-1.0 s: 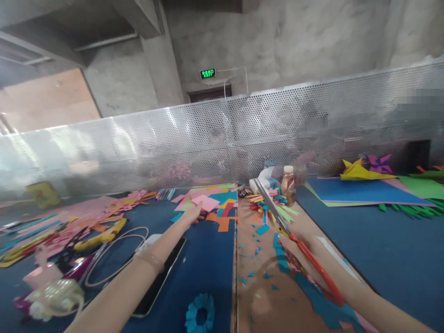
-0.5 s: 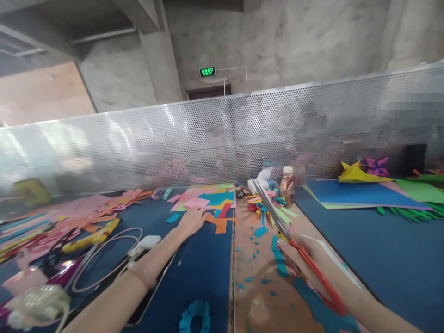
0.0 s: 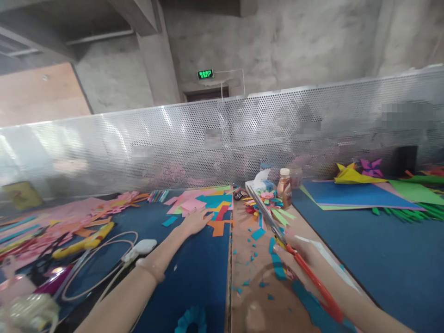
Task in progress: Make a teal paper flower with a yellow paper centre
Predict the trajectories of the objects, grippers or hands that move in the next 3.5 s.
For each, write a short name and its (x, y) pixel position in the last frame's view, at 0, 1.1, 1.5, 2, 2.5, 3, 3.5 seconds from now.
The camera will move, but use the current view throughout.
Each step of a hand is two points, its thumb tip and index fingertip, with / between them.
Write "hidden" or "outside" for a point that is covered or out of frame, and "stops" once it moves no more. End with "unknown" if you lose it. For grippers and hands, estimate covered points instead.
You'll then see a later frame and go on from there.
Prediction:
orange paper offcut: (217, 226) (219, 225) (209, 201) (200, 223) (204, 234) (196, 228) (196, 228)
red paper strip: (222, 213) (222, 213) (222, 213) (222, 213) (232, 219) stops
left hand: (212, 215)/(213, 212) (214, 222)/(209, 219) (207, 204)/(202, 213) (224, 238)/(223, 221) (240, 239)/(233, 218) (232, 249)/(230, 223) (243, 262)/(236, 229)
right hand: (277, 238)/(288, 259) (273, 247)/(285, 259) (277, 243)/(287, 256) (277, 244)/(288, 257) (277, 243)/(288, 258) (270, 251)/(291, 263) (274, 255)/(288, 262)

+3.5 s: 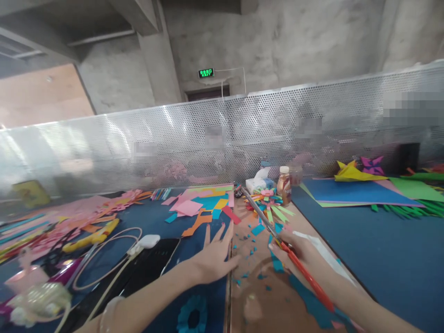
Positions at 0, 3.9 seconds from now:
red and yellow handled scissors: (283, 245) (297, 226)
small teal paper clippings: (250, 265) (281, 285)
left hand: (242, 257)/(236, 225) outside/(316, 285)
right hand: (271, 249)/(285, 256) (283, 220)/(284, 231)

